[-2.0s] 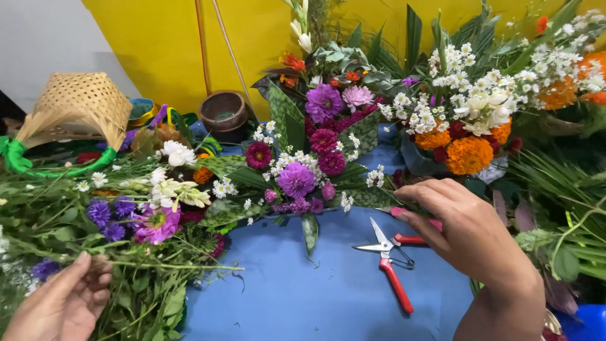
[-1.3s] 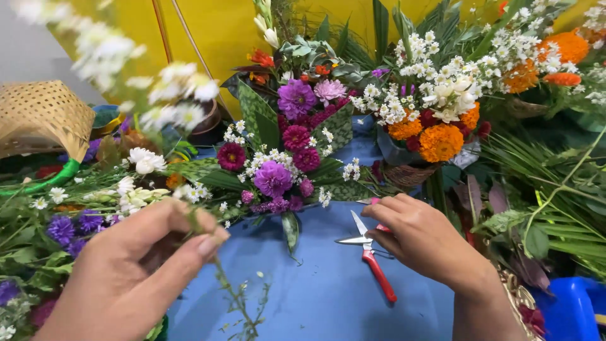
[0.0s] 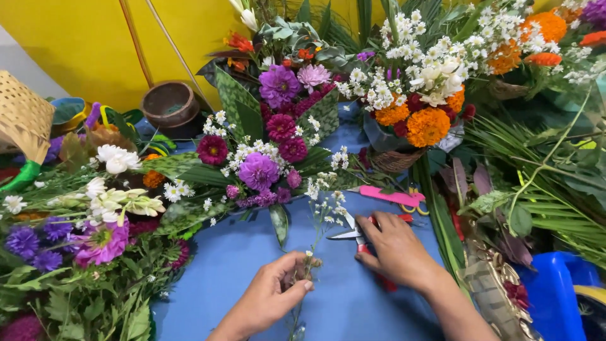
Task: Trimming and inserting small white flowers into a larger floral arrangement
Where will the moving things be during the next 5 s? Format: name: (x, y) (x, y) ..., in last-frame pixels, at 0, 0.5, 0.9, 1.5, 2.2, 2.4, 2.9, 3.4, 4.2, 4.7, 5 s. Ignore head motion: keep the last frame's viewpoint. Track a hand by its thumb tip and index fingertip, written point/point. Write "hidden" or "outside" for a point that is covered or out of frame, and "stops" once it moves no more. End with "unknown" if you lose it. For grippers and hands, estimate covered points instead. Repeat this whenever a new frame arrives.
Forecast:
red-handled pruning shears: (365, 246) (367, 247) (366, 246) (383, 267) (359, 282) (355, 282) (363, 281) (371, 268) (363, 266) (358, 265) (355, 266)
left hand: (309, 283)/(316, 270) (307, 289)/(316, 251) (308, 288)/(316, 255) (306, 292)/(318, 257) (303, 278)/(306, 247) (303, 278)/(304, 247) (302, 282)/(305, 249) (303, 286)/(313, 256) stops
right hand: (358, 255)/(358, 217) (367, 259)/(367, 227) (374, 252)/(368, 228) (381, 276)/(363, 260) (352, 296)/(342, 295) (344, 290)/(338, 293) (356, 296)/(359, 288) (361, 278)/(356, 274) (353, 273)/(353, 274) (347, 273)/(348, 277) (343, 273)/(345, 278)

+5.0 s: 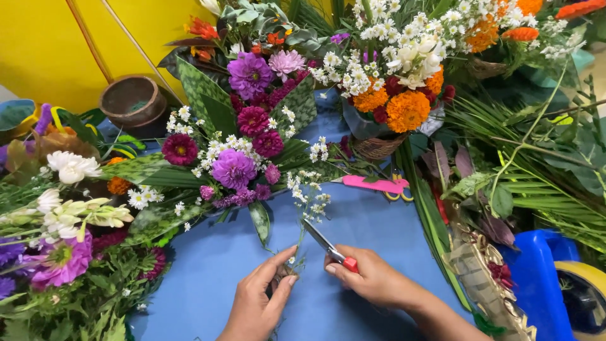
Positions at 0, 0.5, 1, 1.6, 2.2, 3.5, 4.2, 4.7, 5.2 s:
red-handled pruning shears: (341, 259) (341, 260) (342, 269) (337, 276) (333, 277) (329, 277) (325, 274) (324, 274) (312, 264)
long stem of small white flowers: (301, 235) (300, 234) (292, 234) (294, 234) (295, 234) (294, 233) (292, 232) (292, 233) (273, 231)
left hand: (293, 278)/(294, 248) (288, 275)/(290, 246) (281, 270)/(283, 242) (285, 272)/(288, 244) (282, 271)/(286, 245) (283, 269)/(288, 244) (281, 265)/(288, 242) (283, 266)/(288, 243) (266, 268)/(268, 238)
right hand: (329, 267)/(331, 272) (330, 268)/(330, 272) (332, 282)/(334, 283) (323, 280)/(321, 291) (324, 280)/(317, 295) (319, 279)/(312, 294) (313, 276)/(310, 290) (311, 278)/(313, 292) (298, 271)/(292, 271)

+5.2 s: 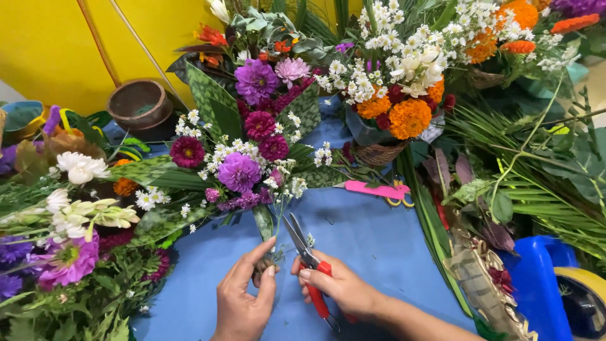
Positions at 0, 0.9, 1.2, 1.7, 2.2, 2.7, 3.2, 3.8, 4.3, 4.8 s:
red-handled pruning shears: (314, 267) (311, 261) (310, 261) (308, 266) (306, 270) (307, 269) (305, 274) (306, 284) (310, 275) (310, 268)
left hand: (268, 270)/(271, 240) (269, 260)/(259, 230) (273, 266)/(267, 235) (266, 260)/(265, 240) (258, 253)/(271, 243) (267, 257)/(277, 243) (268, 260)/(277, 249) (270, 262)/(282, 254) (265, 259)/(279, 255) (261, 261)/(272, 260)
right hand: (300, 273)/(294, 273) (298, 265)/(290, 264) (298, 265)/(290, 264) (295, 272)/(289, 271) (297, 273)/(287, 280) (295, 272)/(287, 282) (292, 276)/(288, 289) (290, 285)/(288, 295) (297, 277)/(290, 281) (299, 272)/(289, 276)

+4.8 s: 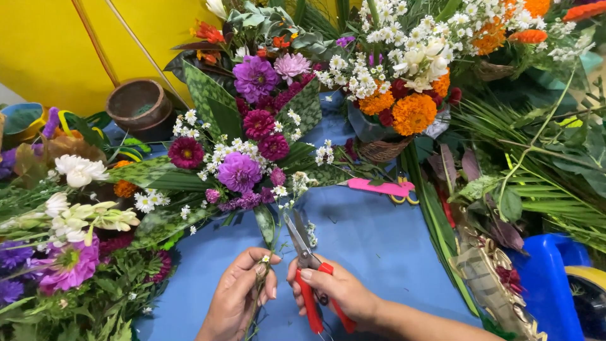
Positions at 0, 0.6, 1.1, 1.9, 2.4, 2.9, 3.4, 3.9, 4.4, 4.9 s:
red-handled pruning shears: (312, 269) (312, 272) (309, 272) (306, 276) (306, 274) (306, 276) (307, 274) (315, 260) stops
left hand: (262, 262)/(274, 261) (272, 266)/(273, 254) (278, 272)/(274, 262) (279, 273)/(278, 262) (279, 272)/(276, 261) (280, 274)/(278, 261) (273, 270)/(273, 259) (264, 263)/(269, 255) stops
right hand: (301, 273)/(290, 277) (297, 276)/(295, 275) (294, 276)/(293, 281) (292, 278)/(292, 286) (293, 275)/(290, 285) (294, 279)/(292, 288) (296, 282)/(291, 282) (301, 266)/(297, 266) (304, 266)/(305, 268) (304, 268)/(306, 270)

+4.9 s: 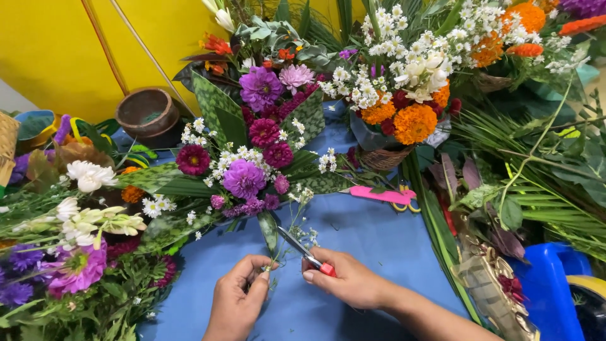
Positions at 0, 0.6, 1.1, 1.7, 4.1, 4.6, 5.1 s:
red-handled pruning shears: (318, 264) (319, 263) (321, 265) (317, 270) (393, 249) (372, 259) (372, 259)
left hand: (265, 273)/(276, 270) (263, 274)/(274, 271) (266, 277)/(277, 276) (279, 278)/(286, 271) unknown
right hand: (307, 274)/(309, 277) (309, 272)/(311, 275) (312, 276)/(316, 275) (306, 278)/(304, 281) (356, 251)/(379, 228) (342, 235)/(339, 220) (335, 235)/(338, 236)

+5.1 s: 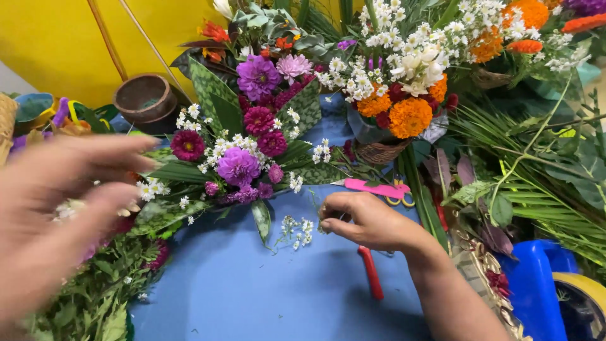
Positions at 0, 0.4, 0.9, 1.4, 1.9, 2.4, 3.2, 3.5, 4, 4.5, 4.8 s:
short white flower sprig: (322, 222) (322, 240) (305, 223) (299, 224) (308, 191) (270, 172) (269, 176) (269, 177) (264, 177) stops
left hand: (131, 190)/(150, 138) (286, 225)/(293, 213) (279, 223)/(281, 220) (279, 227)/(282, 224) (267, 221)/(267, 213) (263, 223)/(260, 202) (261, 219)/(253, 190) (263, 220)/(254, 192) stops
right hand: (324, 224)/(327, 226) (313, 231)/(323, 241) (315, 229)/(301, 216) (315, 219)/(293, 216) (304, 192)/(296, 191) (279, 176)/(269, 171) (271, 170)/(269, 174) stops

